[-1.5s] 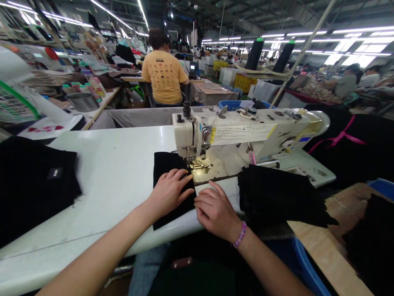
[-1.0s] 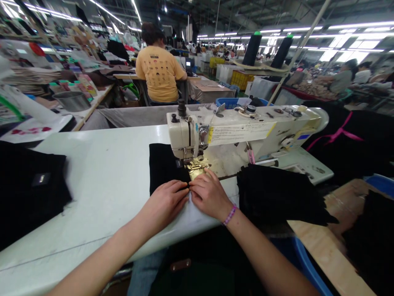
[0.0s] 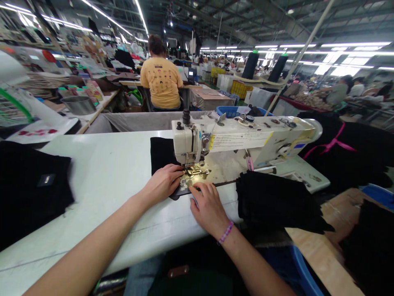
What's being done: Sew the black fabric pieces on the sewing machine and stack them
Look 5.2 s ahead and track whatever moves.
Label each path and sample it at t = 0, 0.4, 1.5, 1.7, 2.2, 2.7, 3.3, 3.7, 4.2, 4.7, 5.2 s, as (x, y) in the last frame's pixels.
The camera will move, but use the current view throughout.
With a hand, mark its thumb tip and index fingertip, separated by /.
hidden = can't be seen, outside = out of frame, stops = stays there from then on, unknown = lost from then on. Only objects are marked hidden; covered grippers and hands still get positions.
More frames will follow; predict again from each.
black fabric piece with label: (163, 159) (154, 166) outside outside hidden hidden (12, 205) stops
black fabric piece with label: (278, 201) (278, 201) (278, 201) (278, 201) (278, 201) (274, 198) (264, 245) (191, 203) (199, 241) (192, 236) (185, 230)
left hand: (181, 177)/(186, 176) (182, 184)/(175, 170) outside (6, 168)/outside (165, 197)/(162, 191) (164, 197)/(163, 197) (249, 242)/(245, 215) (156, 185)/(144, 184) (190, 221)/(187, 210) (182, 218)/(179, 222) (177, 234)/(182, 228)
right hand: (193, 199)/(189, 189) (192, 200)/(187, 192) (191, 205)/(188, 198) (192, 203)/(186, 199) (241, 197)/(238, 192) (260, 191)/(261, 200) (278, 222)/(260, 228) (242, 205)/(238, 198) (214, 223)/(213, 207) (232, 209)/(232, 217) (213, 220)/(210, 211)

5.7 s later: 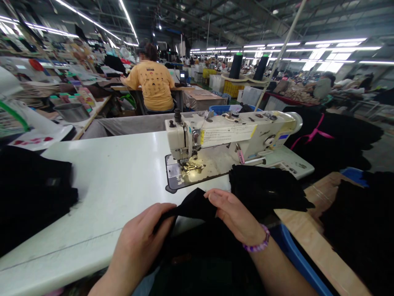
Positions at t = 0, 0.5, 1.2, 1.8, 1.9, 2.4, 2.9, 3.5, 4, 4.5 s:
black fabric piece with label: (183, 214) (184, 212) (182, 216) (190, 246) (189, 247) (184, 240) (192, 240) (177, 222) (189, 214) (188, 226)
left hand: (173, 215)/(176, 211) (176, 219)/(178, 215) (176, 217)/(175, 217) (193, 202)/(190, 209) (191, 201)/(189, 210) (180, 192)/(183, 193) (185, 203)/(191, 203) (141, 187)/(142, 190) (152, 193)/(148, 170) (186, 193)/(181, 198)
right hand: (206, 197)/(203, 200) (210, 192)/(214, 188) (209, 203)/(208, 191) (195, 212)/(195, 201) (196, 211)/(195, 201) (193, 206)/(197, 204) (192, 203)/(189, 203) (203, 194)/(205, 195) (198, 188)/(191, 178) (187, 197)/(183, 196)

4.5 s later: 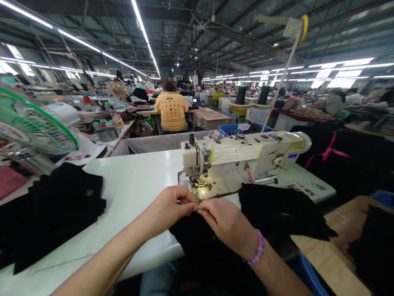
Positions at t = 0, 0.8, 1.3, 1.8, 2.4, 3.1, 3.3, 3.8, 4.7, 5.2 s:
black fabric piece with label: (200, 243) (184, 235) (184, 228) (184, 228) (187, 224) (182, 224) (181, 224) (183, 223) (186, 225) (187, 218)
left hand: (200, 206)/(195, 211) (189, 188)/(187, 191) (190, 183)/(189, 188) (190, 183)/(189, 188) (180, 210)/(182, 202) (167, 279)/(170, 283) (166, 280)/(170, 283) (168, 273)/(175, 287) (164, 270)/outside (203, 246)/(206, 244)
right hand: (200, 210)/(197, 210) (198, 220)/(194, 210) (196, 215)/(194, 205) (196, 214)/(194, 205) (203, 219)/(197, 213) (178, 267)/(167, 267) (177, 270)/(164, 270) (176, 272)/(165, 272) (207, 235)/(211, 249) (212, 236)/(212, 244)

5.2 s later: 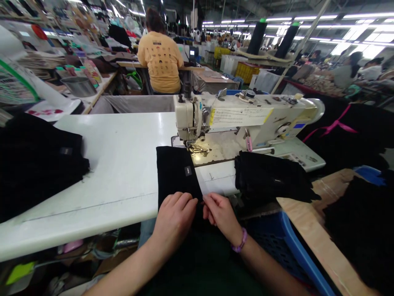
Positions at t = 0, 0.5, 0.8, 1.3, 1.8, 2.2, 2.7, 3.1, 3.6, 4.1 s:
black fabric piece with label: (178, 181) (176, 183) (174, 175) (171, 156) (169, 146) (168, 140) (165, 137) (162, 145) (162, 161) (42, 171)
left hand: (194, 205)/(197, 203) (192, 184)/(195, 173) (190, 176)/(193, 167) (189, 168)/(191, 160) (187, 166)/(188, 162) (185, 155)/(186, 154) (184, 153)/(186, 151) (180, 163)/(177, 157) (148, 145)/(143, 144) (18, 133)/(1, 130)
right hand: (203, 197)/(202, 203) (200, 202)/(196, 206) (198, 194)/(191, 195) (196, 175)/(190, 176) (192, 162)/(187, 162) (191, 159)/(188, 159) (192, 170)/(187, 164) (191, 171)/(185, 167) (189, 177)/(187, 172) (187, 179)/(187, 173)

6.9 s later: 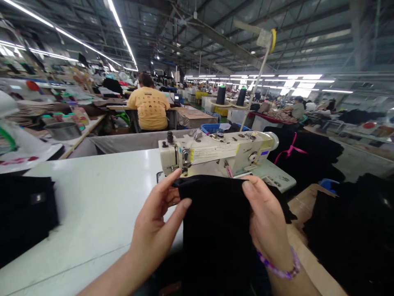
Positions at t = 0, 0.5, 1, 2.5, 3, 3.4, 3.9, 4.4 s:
black fabric piece with label: (215, 230) (191, 226) (185, 229) (189, 252) (194, 234) (152, 235) (159, 236) (176, 240)
left hand: (186, 201)/(178, 171) (165, 190)/(164, 182) (161, 193)/(167, 187) (161, 227)/(173, 239) (150, 237)/(156, 230) (153, 217)/(178, 230) (173, 223)/(176, 216) (179, 222)/(180, 212)
right hand: (245, 184)/(235, 179) (207, 187)/(204, 191) (203, 191)/(201, 195) (193, 226)/(191, 225) (202, 207)/(198, 188) (203, 236)/(194, 248) (189, 217)/(187, 208) (180, 211)/(186, 210)

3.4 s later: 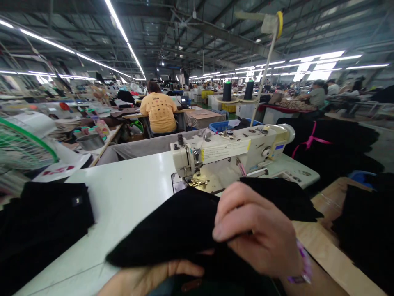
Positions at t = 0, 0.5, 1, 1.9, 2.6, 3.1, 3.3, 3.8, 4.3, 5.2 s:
black fabric piece with label: (172, 230) (183, 230) (196, 237) (199, 251) (186, 230) (202, 240) (196, 242) (183, 239) (180, 231) (177, 229)
left hand: (172, 215)/(196, 226) (190, 220)/(193, 214) (196, 219)/(196, 210) (194, 212)/(194, 209) (154, 204)/(150, 203) (194, 204)/(199, 210) (193, 202)/(193, 208) (185, 189)/(185, 193) (184, 186)/(183, 191) (184, 184)/(182, 191)
right hand: (219, 232)/(212, 243) (205, 214)/(202, 205) (195, 208)/(201, 207) (201, 212)/(197, 213) (206, 198)/(202, 197) (196, 208)/(190, 202) (199, 208)/(196, 196) (199, 215)/(193, 212) (196, 212)/(189, 208) (194, 212)/(190, 207)

